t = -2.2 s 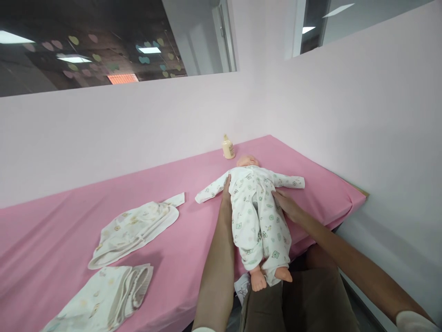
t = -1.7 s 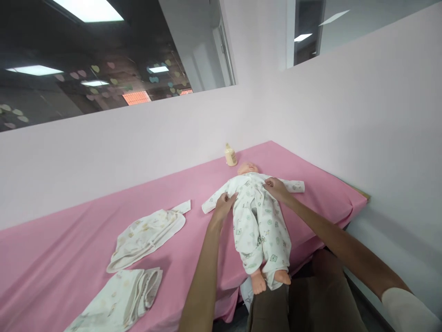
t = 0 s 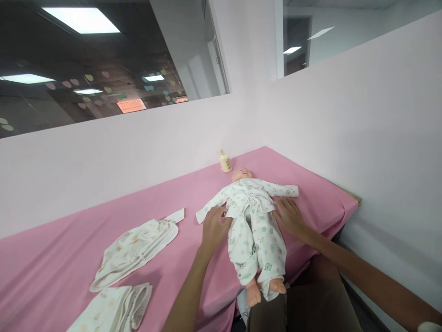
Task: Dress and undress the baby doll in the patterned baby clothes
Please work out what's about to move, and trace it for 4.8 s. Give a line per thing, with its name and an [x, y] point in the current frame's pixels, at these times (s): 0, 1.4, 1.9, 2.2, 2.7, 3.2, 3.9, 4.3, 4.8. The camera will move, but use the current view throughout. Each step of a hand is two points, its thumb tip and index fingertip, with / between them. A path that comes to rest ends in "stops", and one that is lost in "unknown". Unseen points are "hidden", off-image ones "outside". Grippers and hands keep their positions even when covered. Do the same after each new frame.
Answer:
left hand: [227, 216]/[227, 218] [242, 194]/[248, 192] [244, 195]/[246, 188] [244, 195]/[245, 189] [243, 195]/[243, 186] [244, 195]/[243, 187] [240, 197]/[242, 190] stops

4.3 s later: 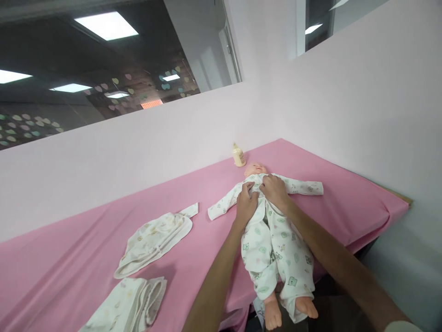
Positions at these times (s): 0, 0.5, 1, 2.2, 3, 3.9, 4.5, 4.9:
green-patterned baby shirt: [262, 195] [261, 195] [262, 195] [262, 194] [262, 194] [265, 189] [267, 186] [264, 190]
left hand: [254, 193]/[254, 183] [254, 193]/[257, 184] [254, 193]/[258, 186] [254, 193]/[258, 185] [255, 194]/[259, 186] [255, 191]/[258, 186] [237, 186]/[239, 184] [220, 195]/[219, 192]
right hand: [264, 184]/[263, 186] [260, 184]/[260, 188] [261, 184]/[262, 187] [267, 194]/[266, 193] [271, 195]/[270, 198] [308, 172]/[307, 173] [294, 191]/[293, 187] [276, 184]/[274, 180]

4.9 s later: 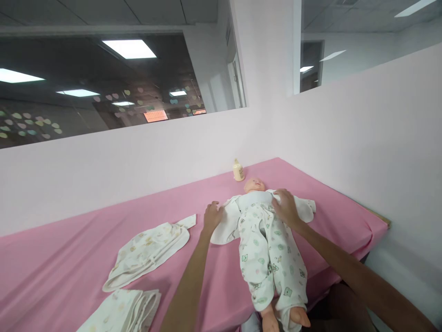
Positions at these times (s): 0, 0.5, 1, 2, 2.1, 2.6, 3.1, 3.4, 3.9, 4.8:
baby doll with white body: [263, 223] [264, 223] [268, 219] [270, 218] [269, 218] [264, 223] [258, 221] stops
green-patterned baby shirt: [262, 205] [270, 205] [244, 223] [242, 224] [240, 224] [237, 224] [288, 206] [287, 205] [296, 207] [299, 211]
left hand: [220, 208]/[219, 204] [226, 209]/[225, 211] [214, 215]/[215, 218] [215, 215]/[216, 217] [217, 214]/[218, 216] [216, 217]/[215, 217] [197, 211]/[199, 207] [261, 190]/[263, 186] [272, 200]/[273, 201] [293, 204]/[290, 199]
right hand: [274, 199]/[272, 195] [240, 213]/[233, 207] [238, 209]/[237, 197] [224, 204]/[224, 197] [221, 207]/[221, 198] [243, 195]/[241, 192] [307, 199]/[310, 206] [307, 199]/[306, 203] [339, 191]/[337, 193] [301, 198]/[301, 200]

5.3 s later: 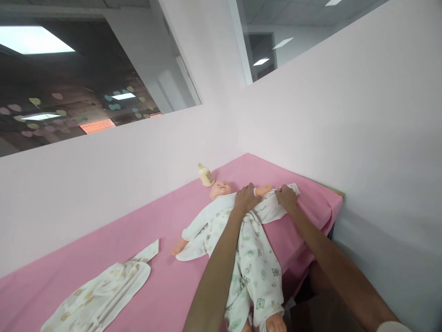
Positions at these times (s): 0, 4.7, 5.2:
green-patterned baby shirt: [272, 206] [286, 183] [286, 183]
green-patterned baby pants: [251, 267] [224, 278] [222, 281]
right hand: [279, 191]/[279, 193] [245, 232]/[248, 239] [200, 239]/[195, 239]

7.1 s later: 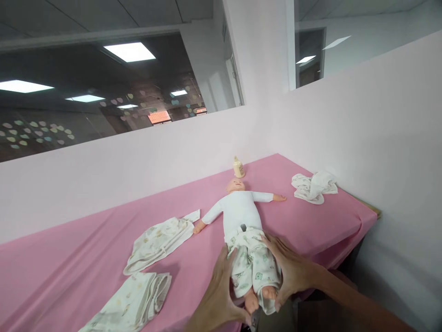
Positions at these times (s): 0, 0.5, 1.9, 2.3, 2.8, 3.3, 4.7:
green-patterned baby pants: [253, 260] [255, 262] [262, 287] [265, 319] [266, 330] outside outside
left hand: [249, 319]/[233, 249] [254, 303]/[238, 261] unknown
right hand: [279, 307]/[263, 235] [276, 304]/[264, 242] [276, 288]/[269, 265] [296, 320]/[287, 290] [336, 288]/[341, 290] [317, 304]/[347, 309] outside

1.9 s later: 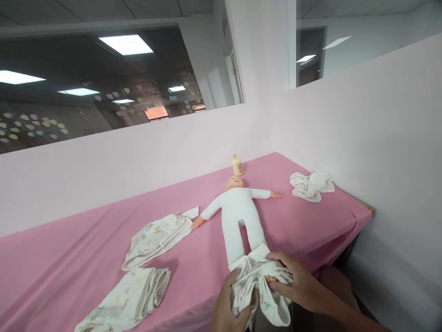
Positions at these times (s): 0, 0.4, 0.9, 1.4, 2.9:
green-patterned baby pants: [260, 282] [263, 311] [265, 320] [321, 328] outside
right hand: [273, 282]/[267, 261] [292, 312]/[285, 284] [332, 280]/[336, 283] [315, 293]/[342, 298] outside

